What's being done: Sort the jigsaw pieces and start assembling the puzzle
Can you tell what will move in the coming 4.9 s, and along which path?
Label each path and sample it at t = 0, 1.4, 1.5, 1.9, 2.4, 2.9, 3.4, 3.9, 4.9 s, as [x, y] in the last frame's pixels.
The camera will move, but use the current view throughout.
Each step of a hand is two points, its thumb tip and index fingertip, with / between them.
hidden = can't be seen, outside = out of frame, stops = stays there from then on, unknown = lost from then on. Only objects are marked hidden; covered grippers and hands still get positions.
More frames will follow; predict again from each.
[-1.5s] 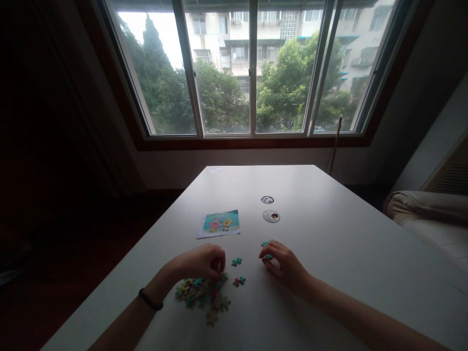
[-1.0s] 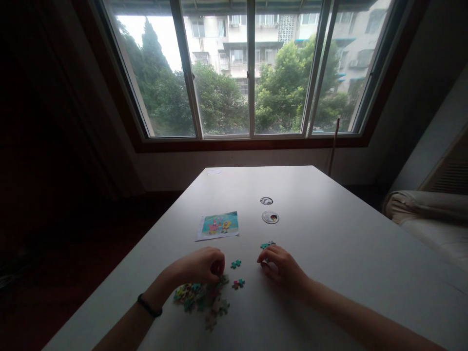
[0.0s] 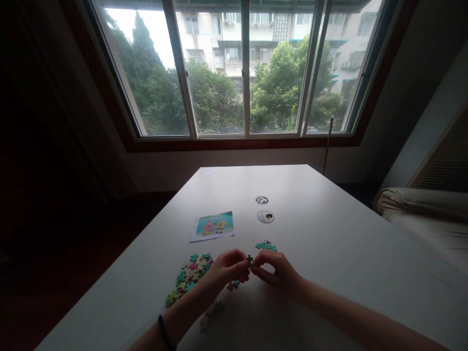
dark green jigsaw piece: [250, 260] [251, 259] [251, 259] [251, 259] [251, 262] [274, 249] [272, 246] hidden hidden
pale green and pink jigsaw piece: [205, 325] [205, 325] [205, 325] [205, 325] [205, 325] [205, 325] [205, 325] [207, 322] [251, 273]
left hand: [253, 262]/[246, 266] [255, 266]/[247, 272] [255, 266]/[247, 272] [255, 266]/[247, 271] [255, 267]/[246, 273] [240, 262]/[238, 266] [227, 287]/[232, 287] [210, 315]/[217, 302] [249, 272]/[245, 284]
right hand: [253, 269]/[257, 275] [253, 268]/[255, 276] [253, 268]/[254, 276] [254, 268]/[255, 276] [255, 263]/[257, 270] [267, 248]/[268, 252] [270, 249]/[267, 247] [271, 249]/[266, 248] [251, 285]/[255, 275]

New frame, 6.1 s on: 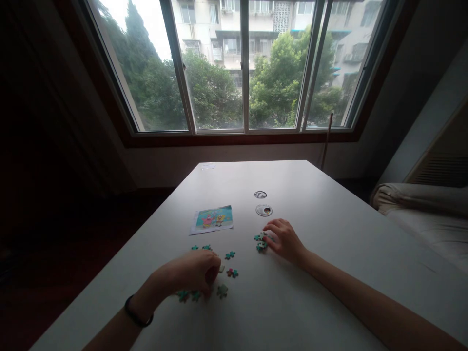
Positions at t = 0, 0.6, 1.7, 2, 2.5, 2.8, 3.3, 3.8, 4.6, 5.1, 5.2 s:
pale yellow-green jigsaw piece: [221, 268] [220, 267] [220, 267] [221, 268] [235, 264] [244, 261] [254, 244] [263, 239] hidden hidden hidden
light green jigsaw piece: [222, 291] [222, 291] [222, 291] [222, 291] [222, 291] [222, 291] [222, 291] [223, 289] [241, 270] [248, 264] [248, 263]
left hand: [206, 296]/[209, 284] [227, 263]/[226, 261] [211, 262]/[213, 266] [216, 270]/[221, 266] [216, 269]/[218, 269] [243, 262]/[241, 264] [231, 290]/[232, 277] [217, 289]/[222, 287] [239, 277]/[236, 272] [247, 269]/[243, 265] [247, 265]/[245, 266]
right hand: [266, 237]/[264, 233] [266, 235]/[264, 236] [268, 235]/[264, 236] [268, 235]/[265, 236] [265, 236]/[263, 240] [253, 260]/[252, 258] [260, 243]/[262, 247] [268, 238]/[271, 241] [252, 263]/[255, 267] [251, 267]/[253, 271] [251, 264]/[252, 270]

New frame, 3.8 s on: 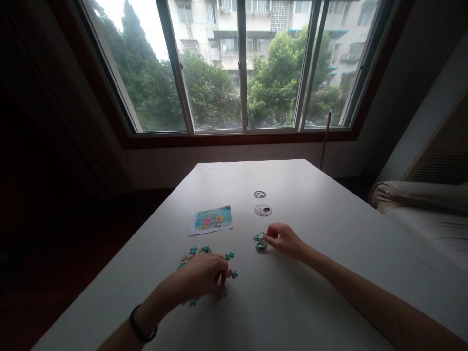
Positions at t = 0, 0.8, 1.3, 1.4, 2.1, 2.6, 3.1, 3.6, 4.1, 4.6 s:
light green jigsaw piece: [222, 291] [240, 271] [247, 265] [248, 264] [265, 238] hidden hidden hidden hidden hidden
green jigsaw edge piece: hidden hidden hidden hidden [191, 299] [191, 299] [193, 298] [198, 291] [204, 285] [239, 252]
left hand: [217, 291]/[222, 289] [239, 278]/[236, 273] [247, 270]/[243, 266] [247, 265]/[244, 266] [196, 270]/[199, 257] [196, 275]/[193, 268] [190, 304]/[196, 289] [186, 304]/[194, 289] [200, 291]/[203, 280] [240, 255]/[235, 251]
right hand: [267, 238]/[271, 241] [252, 264]/[255, 268] [251, 268]/[253, 272] [251, 265]/[252, 271] [267, 238]/[271, 243] [263, 241]/[266, 247] [263, 241]/[266, 247] [263, 243]/[265, 249] [263, 244]/[264, 249] [251, 255]/[250, 255]

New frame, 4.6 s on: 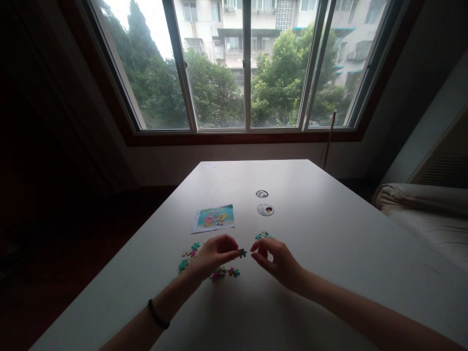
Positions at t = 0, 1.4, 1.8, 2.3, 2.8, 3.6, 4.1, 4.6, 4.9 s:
green jigsaw edge piece: [242, 253] [250, 257] [266, 236] hidden hidden hidden hidden hidden hidden
turquoise jigsaw piece: hidden hidden hidden hidden [212, 268] [211, 258] [217, 260] [247, 258] [247, 260]
left hand: [243, 255]/[237, 251] [249, 261]/[247, 264] [231, 252]/[230, 253] [212, 273]/[211, 270] [213, 267]/[216, 265] [212, 266]/[214, 261] [214, 266]/[217, 262] [243, 263]/[243, 271] [242, 264]/[242, 274]
right hand: [254, 255]/[253, 256] [252, 253]/[252, 254] [267, 234]/[268, 236] [267, 236]/[266, 235] [268, 235]/[266, 235] [270, 235]/[268, 234] [270, 235]/[268, 235] [250, 258]/[252, 260] [248, 260]/[253, 263]

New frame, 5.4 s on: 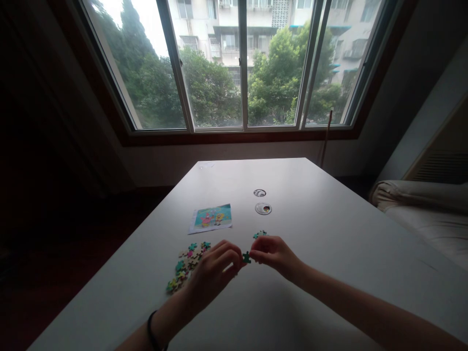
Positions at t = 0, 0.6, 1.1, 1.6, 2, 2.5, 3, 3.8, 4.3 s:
turquoise jigsaw piece: [246, 257] [265, 241] hidden hidden hidden hidden hidden hidden hidden
olive and red jigsaw piece: [218, 275] [218, 275] [221, 276] [238, 256] [244, 257] [247, 256] [246, 257] [267, 237] hidden
left hand: [242, 262]/[239, 271] [211, 282]/[223, 270] [215, 280]/[220, 275] [238, 255]/[233, 256] [246, 256]/[241, 259] [247, 256]/[243, 261] [246, 258]/[241, 264] [221, 263]/[221, 257] [202, 263]/[210, 259]
right hand: [248, 255]/[252, 258] [269, 237]/[270, 241] [265, 238]/[267, 241] [255, 253]/[255, 256] [251, 255]/[252, 259] [253, 255]/[254, 259] [253, 250]/[253, 254] [271, 235]/[271, 236] [264, 241]/[264, 242]

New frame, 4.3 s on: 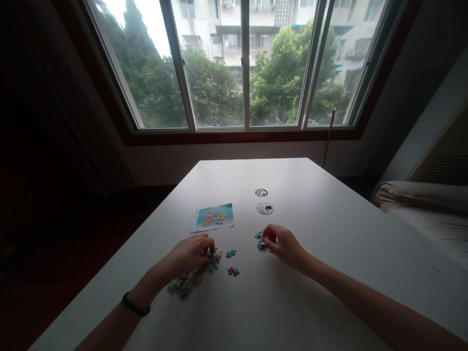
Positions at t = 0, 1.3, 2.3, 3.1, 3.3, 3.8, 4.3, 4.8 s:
pink and teal jigsaw piece: [209, 253] [237, 254] [216, 261] stops
teal green jigsaw piece: hidden hidden [204, 244] [208, 250] [222, 256] stops
left hand: [205, 260]/[212, 256] [238, 255]/[235, 247] [200, 250]/[204, 244] [203, 254]/[206, 250] [212, 253]/[214, 245] [199, 254]/[201, 253] [200, 249]/[204, 246] [190, 253]/[196, 254]
right hand: [266, 239]/[266, 240] [251, 257]/[252, 257] [244, 266]/[245, 271] [238, 255]/[230, 255] stops

